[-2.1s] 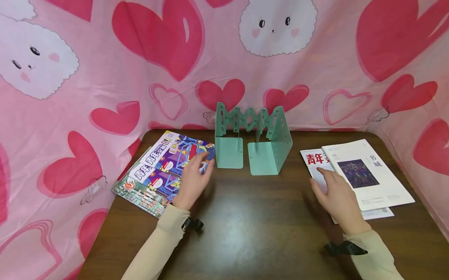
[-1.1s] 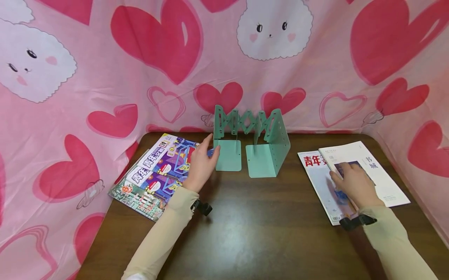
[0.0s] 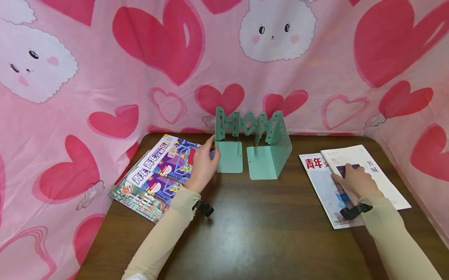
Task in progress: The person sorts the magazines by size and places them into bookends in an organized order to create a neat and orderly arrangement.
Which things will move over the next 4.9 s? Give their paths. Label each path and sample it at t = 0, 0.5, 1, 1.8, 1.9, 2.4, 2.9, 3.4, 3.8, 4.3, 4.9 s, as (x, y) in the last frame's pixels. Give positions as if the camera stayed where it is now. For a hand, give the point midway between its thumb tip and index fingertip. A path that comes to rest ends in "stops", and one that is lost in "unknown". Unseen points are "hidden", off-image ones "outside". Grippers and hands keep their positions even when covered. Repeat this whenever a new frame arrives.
white magazine with dark square cover picture: (365, 177) (368, 178) (369, 179) (369, 180) (367, 180) (361, 168) (357, 159) (347, 162) (340, 166) (333, 167) (326, 172)
right hand: (343, 176) (348, 180) (349, 181) (350, 174) (352, 172) (357, 168) (360, 165) (351, 167) (344, 169) (335, 174) (326, 186)

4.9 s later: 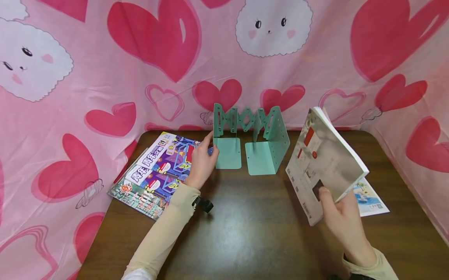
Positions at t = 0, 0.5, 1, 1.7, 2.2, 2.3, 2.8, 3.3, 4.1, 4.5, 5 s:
white magazine with dark square cover picture: (323, 165) (308, 169) (296, 164) (282, 152) (277, 145) (275, 144) (271, 140) (270, 137) (270, 133) stops
right hand: (324, 178) (310, 184) (299, 177) (285, 162) (279, 153) (277, 152) (272, 147) (272, 143) (273, 140) stops

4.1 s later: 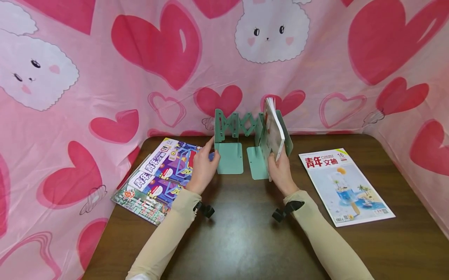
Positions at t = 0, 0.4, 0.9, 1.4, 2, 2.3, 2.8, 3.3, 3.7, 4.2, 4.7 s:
right hand: (274, 145) (272, 144) (273, 143) (274, 142) (273, 142) (273, 142) (271, 143) (268, 143) (269, 144) (271, 149) (280, 158)

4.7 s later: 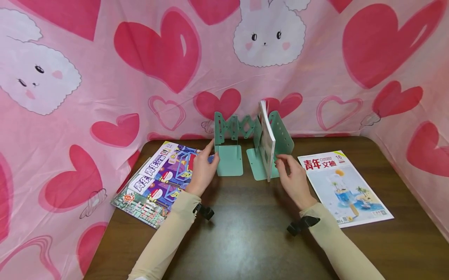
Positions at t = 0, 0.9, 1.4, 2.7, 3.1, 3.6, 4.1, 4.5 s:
right hand: (279, 160) (289, 165) (287, 166) (309, 184) (314, 181) (323, 186) (324, 183) (327, 181)

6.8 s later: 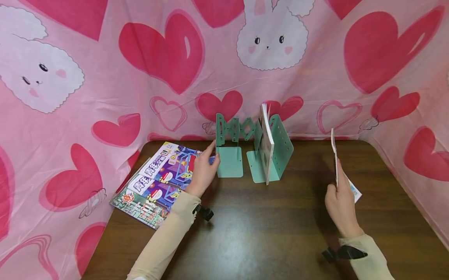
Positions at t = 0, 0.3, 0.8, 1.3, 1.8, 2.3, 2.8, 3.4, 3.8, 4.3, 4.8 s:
magazine with red title and blue popsicle cover: (341, 175) (341, 170) (340, 168) (337, 167) (331, 168) (323, 171) (315, 173) (305, 176) (295, 177) (285, 175) (272, 168)
right hand: (339, 170) (342, 168) (343, 170) (339, 174) (333, 181) (323, 186) (315, 190) (305, 194) (296, 196) (286, 195) (274, 184)

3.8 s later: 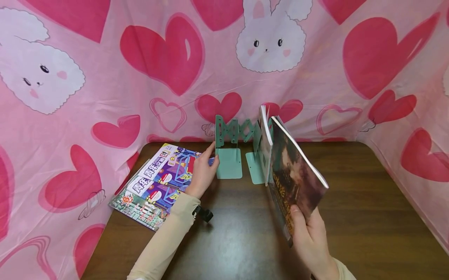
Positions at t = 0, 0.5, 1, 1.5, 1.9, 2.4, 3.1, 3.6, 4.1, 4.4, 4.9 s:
magazine with red title and blue popsicle cover: (294, 178) (284, 176) (271, 169) (264, 159) (260, 155) (259, 149) (252, 143) (247, 140) (244, 139) stops
right hand: (295, 197) (285, 195) (273, 185) (267, 174) (263, 168) (260, 161) (253, 153) (248, 149) (245, 148) stops

